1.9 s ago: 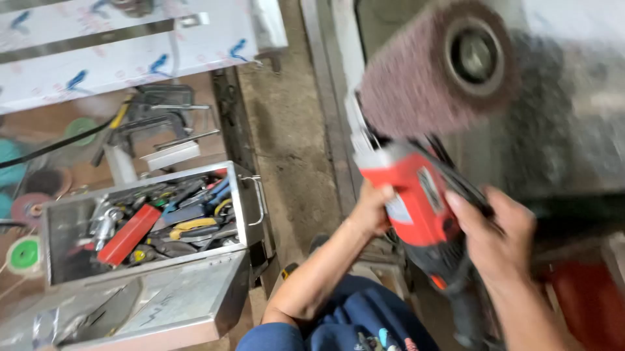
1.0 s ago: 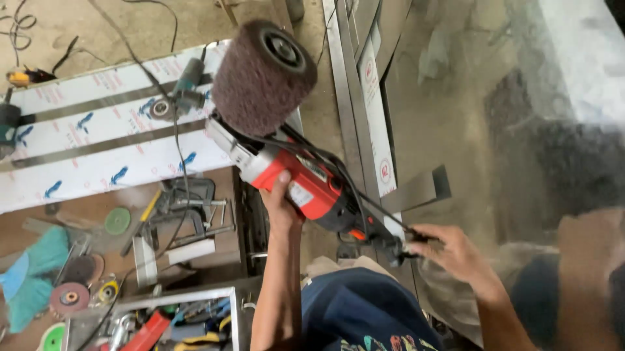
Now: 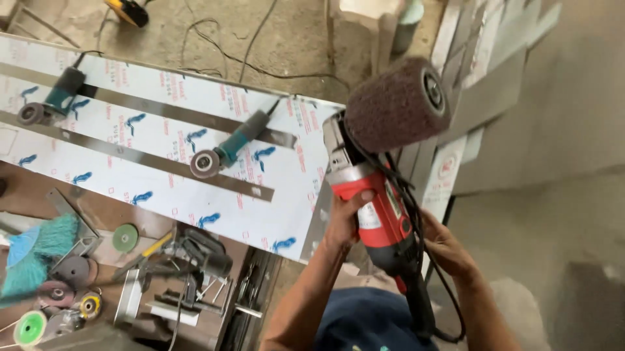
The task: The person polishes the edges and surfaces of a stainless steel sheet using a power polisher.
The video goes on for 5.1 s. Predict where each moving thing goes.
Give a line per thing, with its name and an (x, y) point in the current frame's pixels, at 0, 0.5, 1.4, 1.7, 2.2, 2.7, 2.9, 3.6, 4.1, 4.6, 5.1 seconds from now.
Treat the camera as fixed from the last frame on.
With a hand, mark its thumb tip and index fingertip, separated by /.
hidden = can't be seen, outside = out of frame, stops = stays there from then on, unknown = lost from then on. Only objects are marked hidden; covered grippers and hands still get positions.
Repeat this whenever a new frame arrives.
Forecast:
red drum polisher: (373, 203) (389, 62) outside outside outside outside outside outside outside outside outside
polisher power cord with plug: hidden (466, 132) outside outside outside outside outside outside outside outside hidden
left hand: (371, 195)/(372, 173) (375, 91)/(364, 90) outside/(318, 7) outside outside outside outside outside outside outside outside
right hand: (410, 237)/(403, 209) (415, 114)/(393, 78) outside outside outside outside outside outside outside outside outside

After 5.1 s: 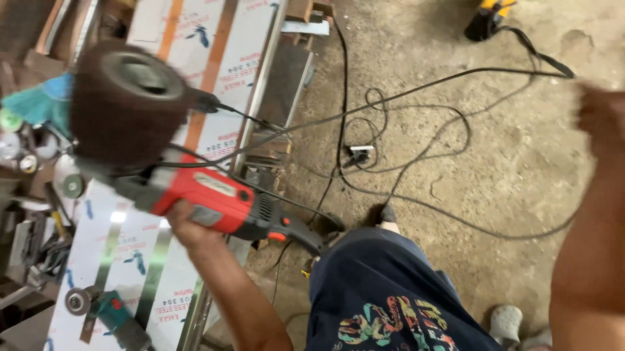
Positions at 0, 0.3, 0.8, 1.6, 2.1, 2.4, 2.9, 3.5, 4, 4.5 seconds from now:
red drum polisher: (200, 193) (262, 196) (262, 208) (217, 222) (170, 202) (163, 204) (158, 213) stops
polisher power cord with plug: hidden hidden hidden (436, 235) (470, 223) (398, 213) (382, 124) (392, 163) (383, 157) (384, 151)
white power strip: (361, 150) (361, 150) (361, 150) (361, 150) (361, 150) (361, 150) (361, 150) (361, 150) (369, 150) (365, 137)
left hand: (193, 202)/(177, 177) (259, 200)/(236, 170) (273, 216)/(237, 180) (207, 218)/(203, 205) (150, 195)/(149, 195) (146, 198)/(153, 198) (390, 168)/(394, 180) (375, 184)/(370, 187) (365, 155)/(363, 147) (367, 141)/(365, 149)
right hand: (557, 119)/(563, 124) (292, 183)/(278, 154) (282, 98)/(300, 107) (417, 180)/(437, 157) (492, 184)/(500, 183) (433, 160)/(441, 147) (375, 201)/(373, 198) (391, 170)/(394, 179) (380, 169)/(382, 173) (384, 165)/(385, 158)

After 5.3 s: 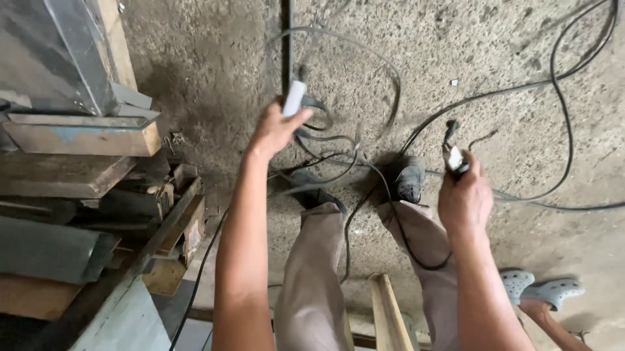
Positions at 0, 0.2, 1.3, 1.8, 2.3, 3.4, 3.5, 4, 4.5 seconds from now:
polisher power cord with plug: (456, 161) (366, 173) (363, 178) (355, 157) (371, 168) hidden hidden hidden hidden
white power strip: (293, 100) (336, 121) (364, 133) (365, 105) (378, 104) stops
left hand: (309, 110)/(306, 105) (346, 107)/(346, 124) (376, 127)/(375, 143) (344, 138)/(339, 124) outside outside outside outside outside
right hand: (442, 170)/(460, 150) (367, 189)/(385, 167) (361, 186)/(369, 179) (358, 183)/(368, 162) (414, 306)/(422, 291) outside outside outside outside

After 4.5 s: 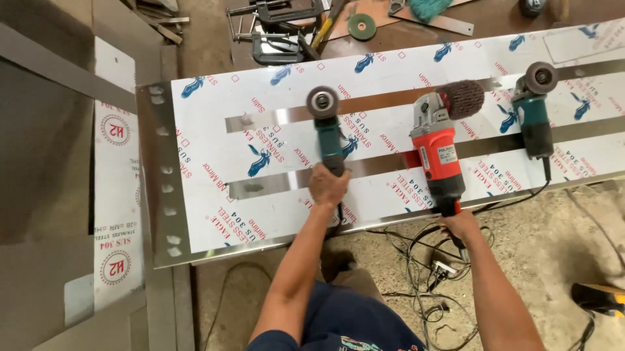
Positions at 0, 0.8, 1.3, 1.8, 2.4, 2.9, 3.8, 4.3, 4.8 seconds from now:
red drum polisher: (437, 154) (431, 152) (419, 157) (271, 171) (223, 163) (224, 170) (225, 168) (227, 171) (227, 166)
teal angle grinder: (328, 135) (380, 139) stops
left hand: (347, 173)/(328, 168) (454, 143)/(406, 140) (418, 152)/(428, 125) (238, 182)/(242, 164) (174, 191)/(191, 173) (180, 204)/(196, 182) (182, 201)/(199, 180) (182, 200)/(199, 180) (185, 193)/(200, 176)
right hand: (438, 220)/(443, 224) (431, 231)/(435, 232) (475, 238)/(452, 229) (353, 218)/(351, 206) (283, 185)/(284, 177) (280, 193)/(283, 186) (281, 190)/(284, 184) (287, 189)/(292, 183) (287, 185)/(292, 178)

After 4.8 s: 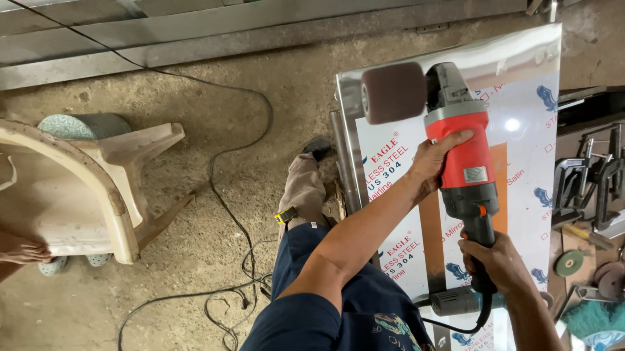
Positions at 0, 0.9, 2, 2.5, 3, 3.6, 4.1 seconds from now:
red drum polisher: (462, 153) (469, 154) (465, 153) (472, 160) (465, 164) (481, 165) (468, 160)
left hand: (467, 135)/(467, 134) (477, 135)/(475, 134) (473, 133)/(471, 133) (478, 140)/(472, 139) (472, 147)/(466, 145) (488, 147)/(484, 142) (473, 142)/(469, 141)
right hand: (460, 243)/(462, 242) (467, 243)/(466, 239) (464, 241)/(466, 241) (469, 247)/(469, 247) (465, 252)/(466, 250) (474, 253)/(473, 251) (469, 248)/(468, 246)

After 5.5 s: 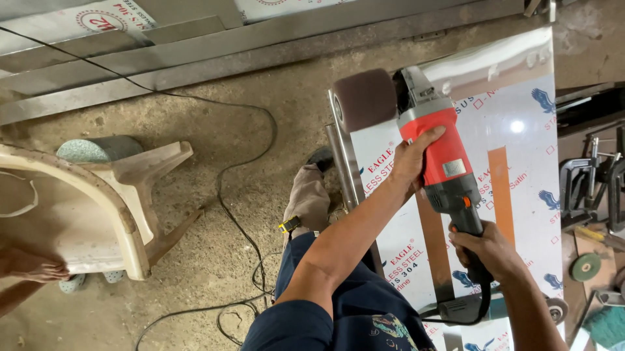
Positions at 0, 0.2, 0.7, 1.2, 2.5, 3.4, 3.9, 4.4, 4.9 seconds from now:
red drum polisher: (436, 148) (468, 167) (514, 164) (501, 154) (499, 157) (541, 154) (529, 146) (519, 146) (524, 153)
left hand: (441, 130)/(439, 136) (476, 150)/(472, 145) (528, 146)/(519, 144) (511, 133)/(505, 132) (510, 136)/(505, 136) (556, 130)/(545, 129) (543, 121)/(532, 122) (536, 122)/(526, 122) (539, 129)/(529, 128)
right hand: (452, 234)/(450, 234) (478, 257)/(474, 252) (532, 233)/(508, 248) (524, 223)/(507, 241) (520, 225)/(508, 244) (557, 225)/(537, 244) (545, 216)/(531, 237) (537, 218)/(525, 235) (542, 222)/(528, 240)

